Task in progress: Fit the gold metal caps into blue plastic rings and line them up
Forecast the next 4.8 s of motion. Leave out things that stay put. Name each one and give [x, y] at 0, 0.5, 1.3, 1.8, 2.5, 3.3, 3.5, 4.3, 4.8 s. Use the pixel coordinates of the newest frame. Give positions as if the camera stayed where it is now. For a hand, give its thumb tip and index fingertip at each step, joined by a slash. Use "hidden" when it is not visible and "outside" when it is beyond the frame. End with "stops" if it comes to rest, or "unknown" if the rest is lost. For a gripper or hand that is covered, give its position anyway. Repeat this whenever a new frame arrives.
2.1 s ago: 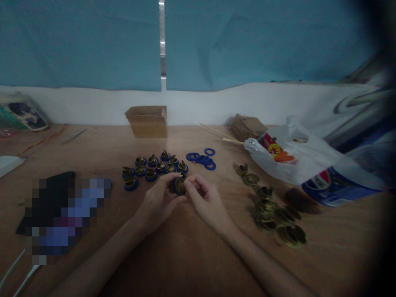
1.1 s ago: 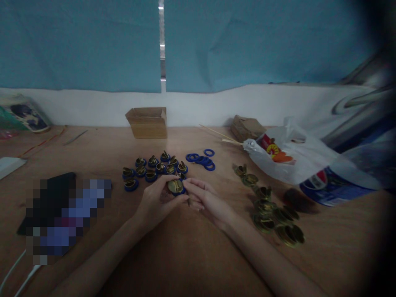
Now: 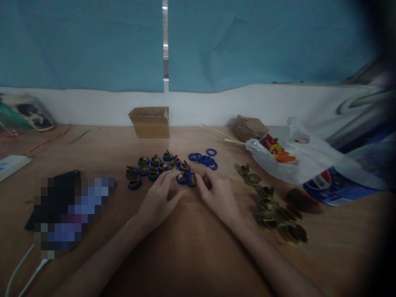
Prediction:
gold hinged metal cap: [252, 179] [252, 179] [252, 177] [187, 191] [195, 198] [185, 184] [183, 183] [189, 184] [187, 183]
blue plastic ring: [212, 166] [212, 166] [212, 166] [212, 166] [213, 168] [190, 177] [187, 182] [186, 187] [185, 185]
left hand: [181, 190]/[182, 173] [180, 191]/[183, 194] [181, 193]/[184, 197] [188, 198]/[192, 182] [195, 210]/[194, 189] [187, 192]/[184, 178] [188, 193]/[183, 176] [182, 183]/[189, 174] [182, 180]/[188, 179]
right hand: [196, 176]/[199, 183] [196, 177]/[195, 179] [256, 177]/[251, 175] [190, 183]/[190, 189] [213, 173]/[213, 171] [193, 181]/[196, 186] [187, 186]/[193, 188] [199, 184]/[195, 173] [193, 182]/[191, 182]

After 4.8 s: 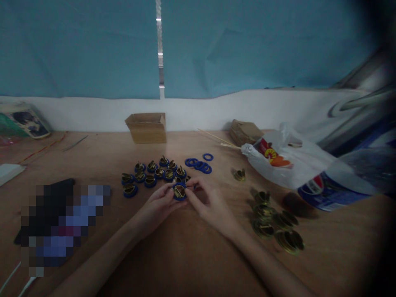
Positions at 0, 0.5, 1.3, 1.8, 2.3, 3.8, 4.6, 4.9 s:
gold hinged metal cap: [179, 192] [182, 196] [181, 195] [181, 194] [182, 195] [160, 176] stops
blue plastic ring: [179, 193] [182, 197] [181, 195] [181, 194] [182, 195] [160, 178] stops
left hand: [177, 188]/[183, 186] [178, 191]/[184, 187] [180, 195]/[184, 185] [181, 195]/[185, 186] [175, 191]/[182, 186] [164, 178]/[160, 172] [169, 180]/[166, 177] [168, 180]/[164, 176]
right hand: [188, 189]/[186, 189] [187, 188]/[190, 186] [189, 195]/[189, 184] [185, 195]/[190, 183] [189, 191]/[191, 183] [173, 207]/[168, 196] [182, 209]/[170, 207] [182, 213]/[172, 211]

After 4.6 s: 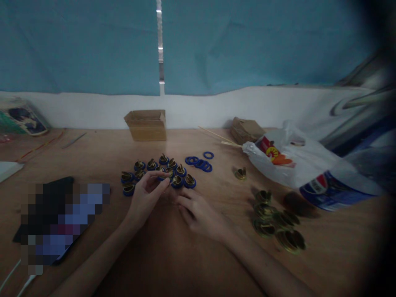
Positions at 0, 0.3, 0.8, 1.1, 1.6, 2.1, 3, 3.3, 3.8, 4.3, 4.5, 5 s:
gold hinged metal cap: [163, 177] [163, 177] [164, 178] [163, 178] [164, 178] [164, 178] [165, 178] [165, 178] [165, 178] [165, 178] [169, 181] [173, 186]
blue plastic ring: [163, 179] [163, 179] [164, 179] [163, 179] [164, 180] [164, 180] [165, 181] [165, 181] [165, 180] [165, 181] [169, 182] [173, 187]
left hand: [169, 179]/[166, 176] [169, 179]/[164, 175] [170, 180]/[164, 174] [170, 179]/[163, 174] [171, 179]/[164, 175] [171, 180]/[165, 175] [171, 180]/[166, 176] [171, 181]/[166, 176] [171, 181]/[165, 176] [172, 182]/[165, 176] [175, 187]/[166, 174] [178, 194]/[172, 177]
right hand: [182, 208]/[171, 206] [182, 212]/[173, 210] [183, 213]/[178, 215] [187, 212]/[180, 216] [181, 211]/[186, 207] [182, 216]/[186, 213] [180, 222]/[181, 214] [181, 222]/[182, 215] [182, 222]/[178, 213] [177, 220]/[173, 219] [178, 204]/[185, 196] [188, 188]/[191, 191]

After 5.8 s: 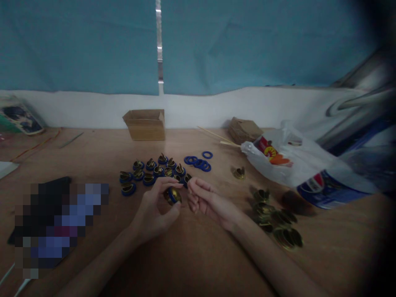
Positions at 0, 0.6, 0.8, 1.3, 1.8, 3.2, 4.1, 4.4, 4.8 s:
left hand: [177, 202]/[181, 185] [180, 207]/[182, 186] [182, 208]/[182, 187] [183, 207]/[183, 185] [183, 206]/[185, 184] [177, 200]/[182, 193] [176, 200]/[179, 188] stops
right hand: [192, 183]/[195, 192] [184, 192]/[185, 198] [182, 194]/[183, 198] [182, 200]/[187, 202] [180, 201]/[187, 203] [183, 202]/[176, 206] [179, 203]/[179, 196] [179, 198]/[186, 198] [179, 195]/[188, 195]

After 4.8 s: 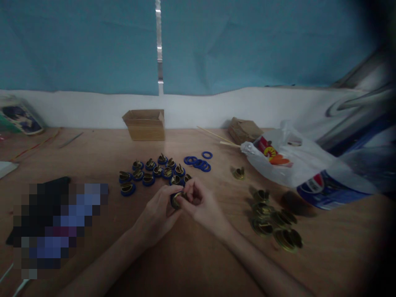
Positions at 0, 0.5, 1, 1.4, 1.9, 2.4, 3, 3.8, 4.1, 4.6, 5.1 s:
gold hinged metal cap: [177, 200] [176, 197] [172, 197] [180, 196] [189, 193] [183, 192] stops
blue plastic ring: [176, 200] [176, 199] [178, 197] [178, 197] [189, 195] [183, 194] stops
blue plastic ring: hidden hidden [206, 167] [206, 167] [206, 167] [206, 167] [207, 167] [208, 166] [239, 156] [248, 167] [241, 171]
left hand: [180, 205]/[181, 189] [183, 205]/[180, 184] [185, 205]/[179, 184] [181, 204]/[182, 181] [175, 196]/[177, 186] [164, 186]/[165, 185] [164, 203]/[157, 200] [166, 190]/[170, 187] [169, 194]/[168, 198] stops
right hand: [178, 195]/[187, 195] [177, 194]/[182, 193] [181, 190]/[181, 191] [179, 199]/[185, 197] [191, 188]/[194, 195] [216, 171]/[211, 166] [206, 172]/[205, 168] [206, 172]/[206, 171] [236, 164]/[235, 162] [254, 165]/[253, 164] [246, 167]/[244, 170]

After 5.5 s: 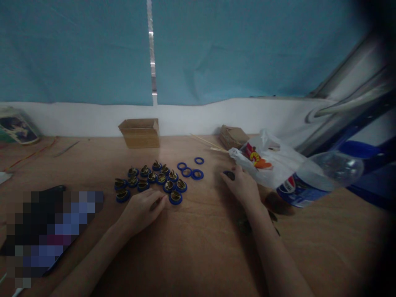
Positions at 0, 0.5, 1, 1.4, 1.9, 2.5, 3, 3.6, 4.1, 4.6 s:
gold hinged metal cap: [230, 176] [217, 176] [179, 198] [176, 196] [173, 192] [174, 193] [171, 195] [171, 198] [175, 197] [171, 195]
blue plastic ring: [228, 175] [214, 176] [178, 198] [189, 178] [175, 190] [175, 192] [172, 194] [171, 198] [175, 197] [171, 195]
left hand: [164, 199]/[163, 203] [165, 201]/[164, 206] [176, 201]/[182, 197] [174, 200]/[176, 188] [172, 196]/[173, 190] [172, 196]/[175, 188] [170, 192]/[177, 190] [168, 192]/[173, 195] [172, 193]/[175, 197] [170, 193]/[171, 193]
right hand: [222, 173]/[232, 170] [213, 179]/[213, 173] [177, 208]/[176, 193] [188, 187]/[189, 176] [174, 201]/[177, 182] [176, 203]/[172, 183] [180, 196]/[173, 187] [177, 198]/[172, 191] [180, 194]/[179, 185] [176, 201]/[171, 189]

